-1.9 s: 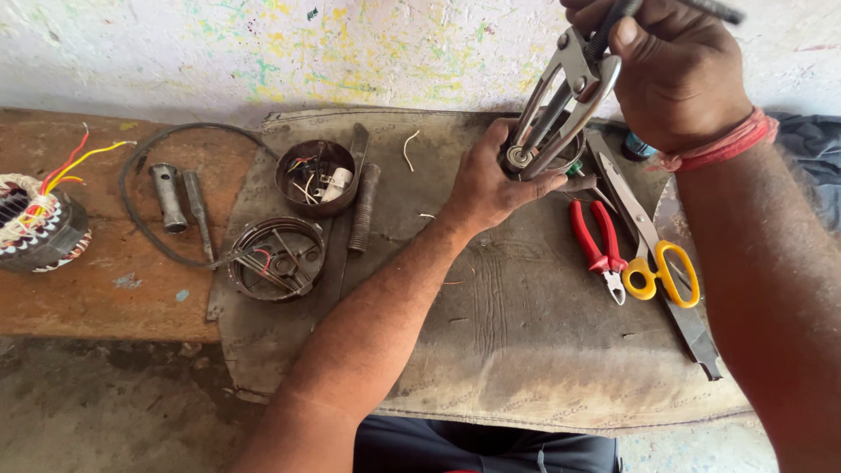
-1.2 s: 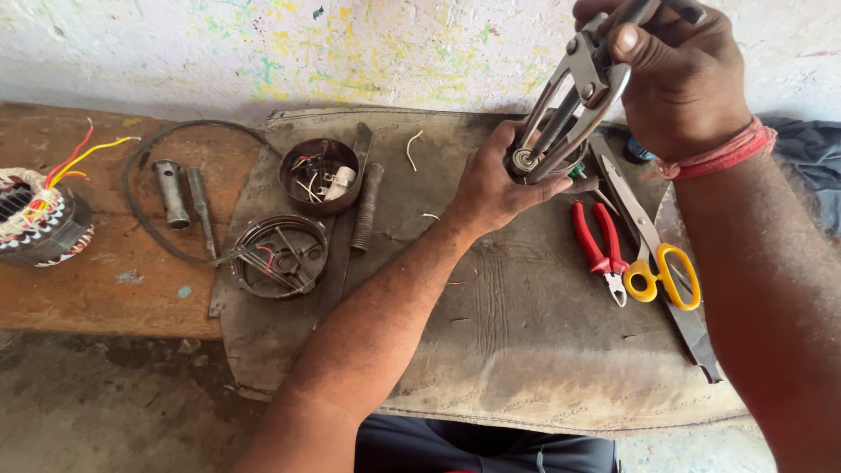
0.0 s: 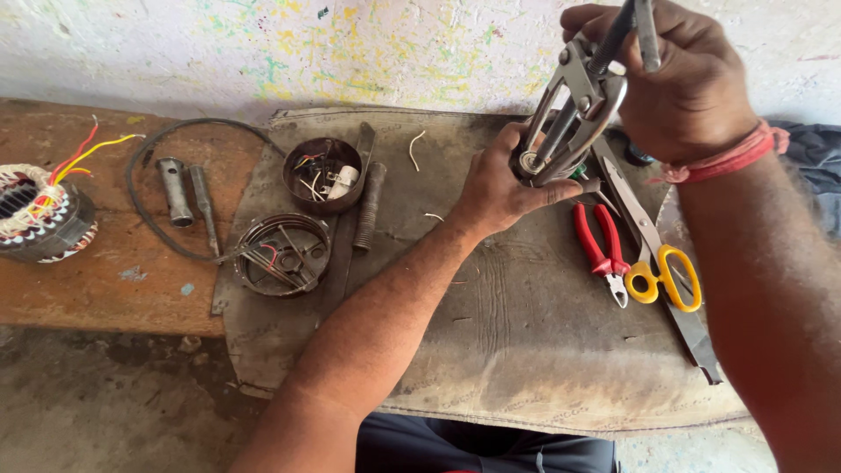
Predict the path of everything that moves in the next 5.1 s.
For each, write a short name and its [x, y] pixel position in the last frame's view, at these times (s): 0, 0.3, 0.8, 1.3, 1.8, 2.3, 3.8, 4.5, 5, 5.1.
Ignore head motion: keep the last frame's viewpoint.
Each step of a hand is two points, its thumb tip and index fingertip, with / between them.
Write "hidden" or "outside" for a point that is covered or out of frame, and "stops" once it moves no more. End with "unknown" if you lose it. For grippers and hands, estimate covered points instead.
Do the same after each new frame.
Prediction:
left hand: [574, 191]/[548, 144] [571, 199]/[547, 136] [571, 204]/[552, 127] [571, 195]/[547, 134] [566, 188]/[546, 142] [570, 194]/[549, 137] [573, 200]/[555, 133] [569, 194]/[549, 131] [565, 189]/[549, 140] [563, 190]/[549, 140]

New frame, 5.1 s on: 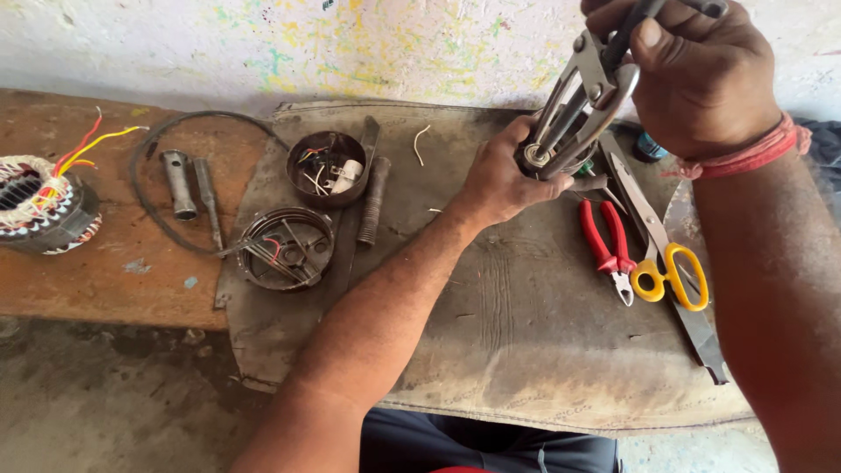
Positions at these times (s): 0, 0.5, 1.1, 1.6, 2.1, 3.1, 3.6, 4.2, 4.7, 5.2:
metal two-jaw bearing puller: [586, 79] [591, 80] [589, 81] [590, 82] [600, 90] [643, 102] [626, 106] [602, 111] [605, 140] [619, 112]
motor rotor with shaft and bearing: [534, 158] [533, 160] [531, 160] [532, 161] [529, 167] [560, 161] [540, 164] [529, 173] [537, 190] [532, 174]
left hand: [567, 186]/[553, 135] [567, 186]/[554, 135] [574, 193]/[560, 136] [577, 191]/[555, 137] [562, 201]/[559, 150] [594, 185]/[566, 122] [577, 179]/[540, 151] [549, 218]/[557, 166] [540, 231]/[568, 176] [557, 208]/[557, 172]
right hand: [644, 31]/[620, 18] [651, 36]/[618, 28] [647, 36]/[621, 19] [638, 35]/[619, 33] [750, 59]/[721, 20] [674, 31]/[677, 17] unknown

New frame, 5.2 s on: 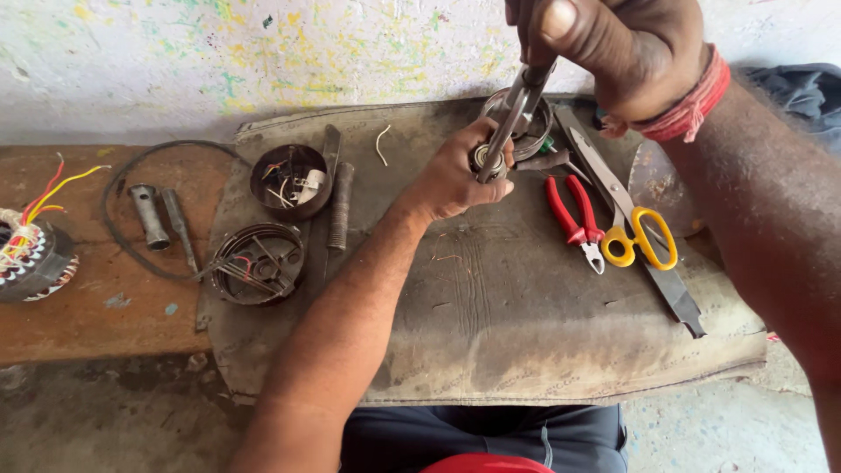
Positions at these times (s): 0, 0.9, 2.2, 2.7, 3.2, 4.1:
metal two-jaw bearing puller: [523, 95] [507, 78] hidden [485, 97] [497, 87] [522, 66]
motor rotor with shaft and bearing: [486, 162] [493, 177] [484, 142] [480, 144] [487, 141] [487, 147]
left hand: [514, 191]/[510, 156] [529, 132]/[540, 46] [500, 149]/[486, 86] [504, 144]/[488, 98] [528, 151]/[497, 73] [535, 160]/[500, 87]
right hand: [565, 15]/[547, 51] [514, 189]/[526, 140] unknown

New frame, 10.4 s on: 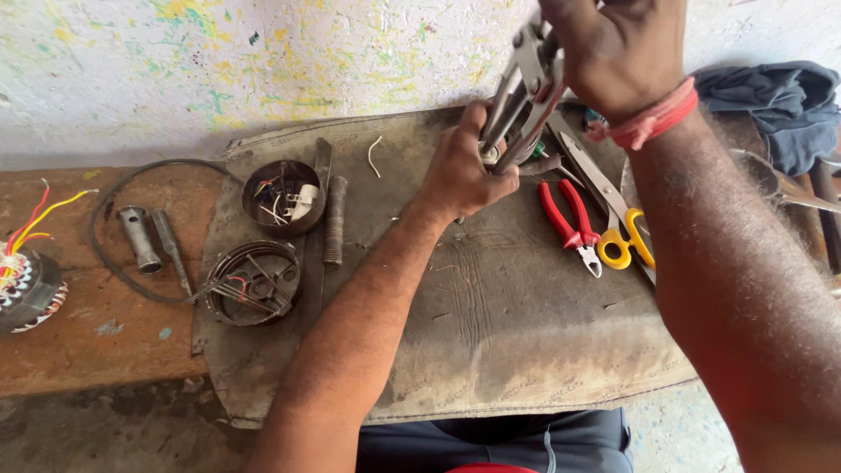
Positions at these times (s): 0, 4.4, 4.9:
metal two-jaw bearing puller: [528, 79] [529, 74] [541, 96]
motor rotor with shaft and bearing: [488, 158] [486, 180] [489, 191]
left hand: [513, 171]/[501, 126] [536, 129]/[501, 94] [550, 144]/[577, 100]

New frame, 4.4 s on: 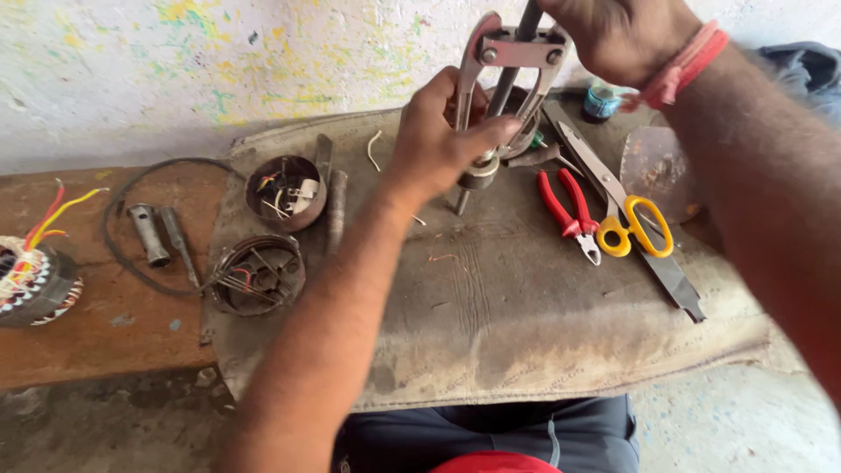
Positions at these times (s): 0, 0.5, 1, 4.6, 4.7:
metal two-jaw bearing puller: [514, 66] [525, 87] [534, 81] [550, 72] [551, 83]
left hand: [522, 119]/[490, 87] [534, 133]/[561, 89] [549, 122]/[554, 74] [556, 130]/[516, 39] [553, 140]/[510, 41]

